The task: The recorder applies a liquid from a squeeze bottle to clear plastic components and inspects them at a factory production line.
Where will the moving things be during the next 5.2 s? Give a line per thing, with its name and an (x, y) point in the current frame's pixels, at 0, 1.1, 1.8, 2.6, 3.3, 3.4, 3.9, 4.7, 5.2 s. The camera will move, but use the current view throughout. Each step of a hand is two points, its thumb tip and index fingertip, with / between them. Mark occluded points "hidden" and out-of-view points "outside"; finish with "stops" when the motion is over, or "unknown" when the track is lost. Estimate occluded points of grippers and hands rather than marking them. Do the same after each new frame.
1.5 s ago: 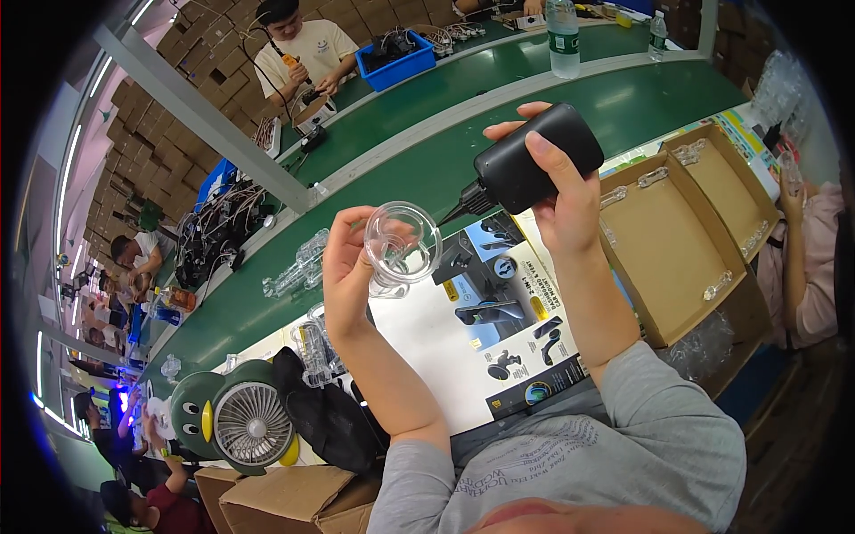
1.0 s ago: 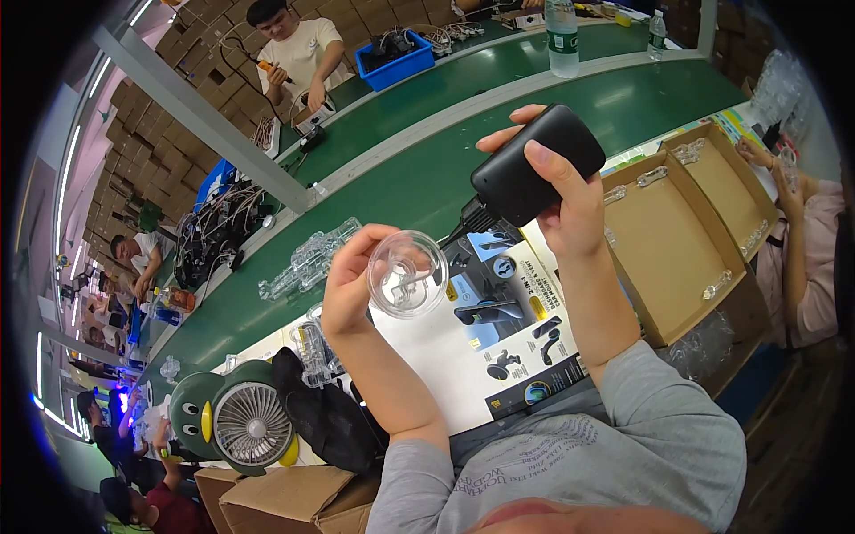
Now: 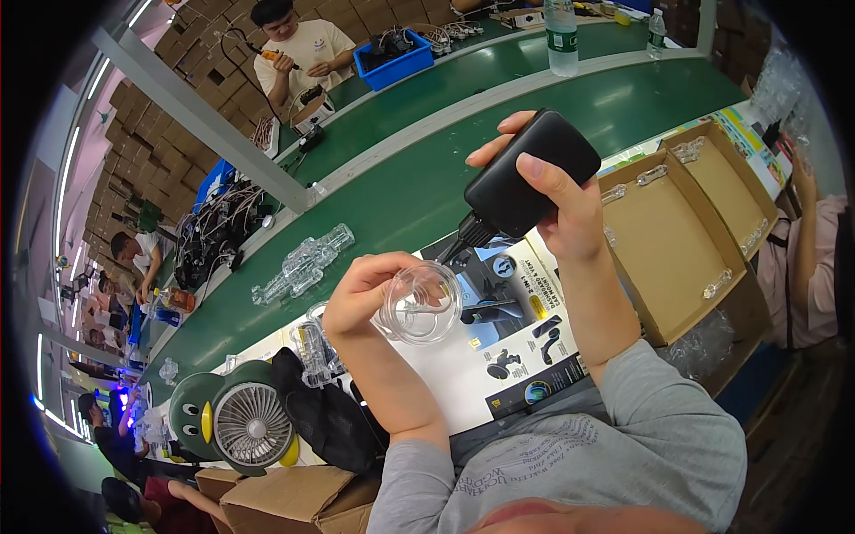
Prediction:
black squeeze bottle: (529, 178) (528, 191) (528, 183) (405, 259) (414, 275) stops
clear plastic flared piece with round rim: (417, 304) (434, 319) (429, 309) (299, 264) (313, 255) (323, 249) (399, 212) (445, 203) (462, 207)
left hand: (402, 282)/(428, 276) (434, 300)/(454, 297) (433, 292)/(448, 292) (264, 250)/(283, 223) (272, 244)/(296, 216) (281, 236)/(304, 210) (376, 206)/(362, 186) (440, 223)/(407, 177) (455, 229)/(421, 183)
right hand: (529, 160)/(503, 126) (523, 189)/(495, 146) (524, 177)/(499, 132) (409, 267)/(391, 256) (424, 281)/(395, 270) (409, 273)/(387, 246) (403, 238)/(396, 188) (432, 227)/(410, 183) (453, 223)/(426, 189)

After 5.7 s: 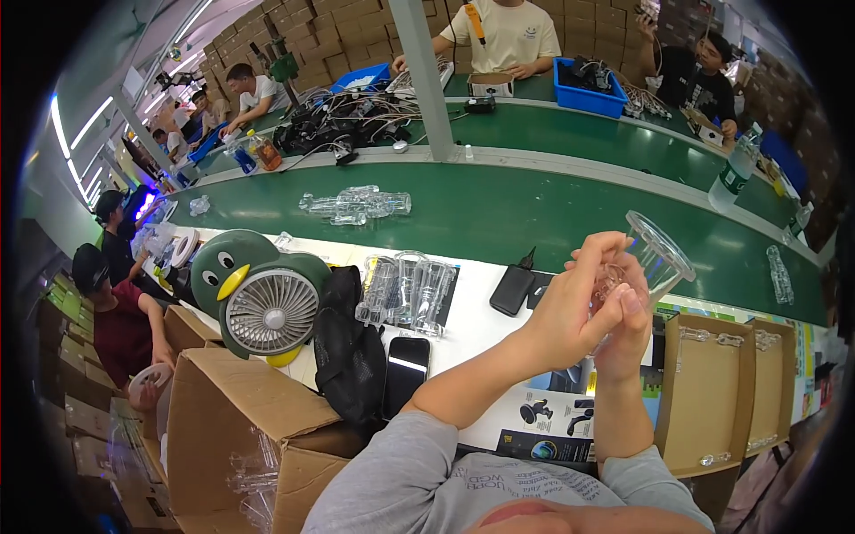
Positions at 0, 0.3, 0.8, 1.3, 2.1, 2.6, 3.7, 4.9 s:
clear plastic flared piece with round rim: (635, 276) (636, 277) (635, 280) (640, 286) (638, 284) (639, 286) (635, 285) (612, 290)
left hand: (624, 294)/(616, 236) (625, 296)/(617, 238) (628, 299)/(618, 240) (634, 307)/(625, 248) (631, 308)/(625, 247) (633, 310)/(625, 250) (622, 310)/(617, 244) (608, 301)/(596, 239)
right hand: (621, 293)/(603, 252) (623, 294)/(605, 252) (625, 297)/(608, 253) (632, 304)/(612, 256) (628, 305)/(611, 255) (627, 308)/(611, 257) (614, 312)/(606, 259) (597, 315)/(578, 255)

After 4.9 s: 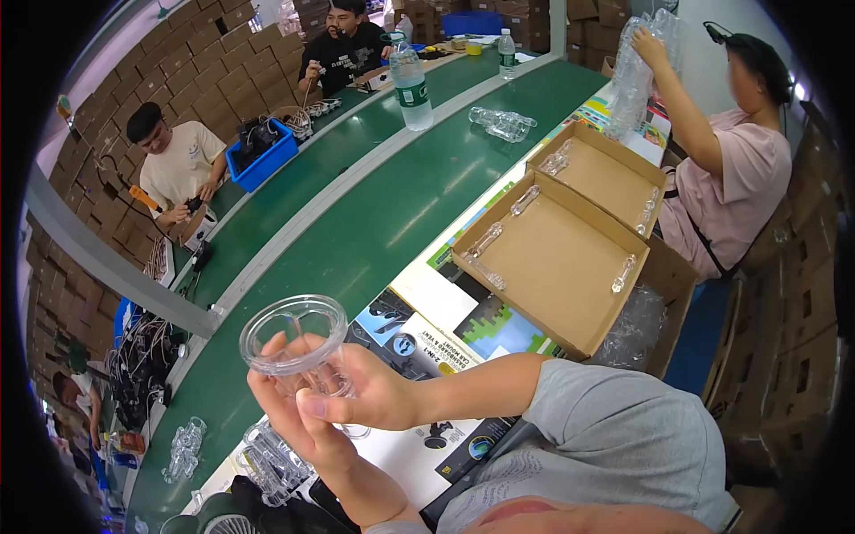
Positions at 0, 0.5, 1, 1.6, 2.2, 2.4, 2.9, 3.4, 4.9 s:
clear plastic flared piece with round rim: (311, 366) (311, 368) (320, 361) (325, 359) (323, 360) (323, 360) (326, 360) (326, 359) (340, 140)
left hand: (298, 395)/(271, 341) (297, 396)/(271, 343) (309, 393)/(279, 337) (315, 391)/(282, 335) (313, 390)/(280, 335) (314, 392)/(280, 336) (314, 390)/(281, 335) (316, 389)/(282, 334) (270, 420)/(214, 392)
right hand: (305, 409)/(275, 365) (305, 415)/(272, 365) (315, 406)/(279, 359) (316, 401)/(286, 355) (315, 403)/(284, 357) (316, 404)/(284, 358) (318, 405)/(287, 359) (320, 406)/(289, 356) (321, 159)/(335, 134)

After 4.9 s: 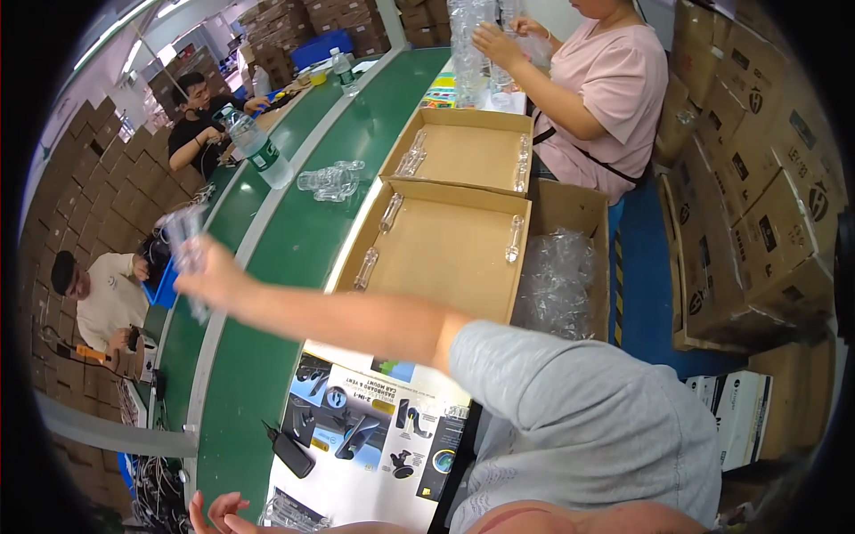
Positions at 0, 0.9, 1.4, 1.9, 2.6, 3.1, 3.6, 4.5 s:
clear plastic flared piece with round rim: (190, 256) (321, 194) (323, 191) (235, 265) (200, 384) (230, 475) (223, 414) (268, 464)
clear plastic body with side tubes: (331, 180) (331, 180) (328, 187) (195, 268) (160, 408) (175, 442) (197, 483) (216, 533)
left hand: (228, 513)/(186, 506) (248, 432)/(232, 432) (254, 455)/(228, 448) (234, 517)/(196, 492) (184, 489)/(172, 457) (185, 488)/(175, 466) (197, 525)/(182, 491) outside
right hand: (181, 282)/(185, 251) (306, 197)/(311, 201) (305, 192)/(309, 196) (221, 274)/(223, 275) (225, 429)/(197, 397) (262, 466)/(224, 455) (260, 434)/(198, 391) (303, 473)/(247, 448)

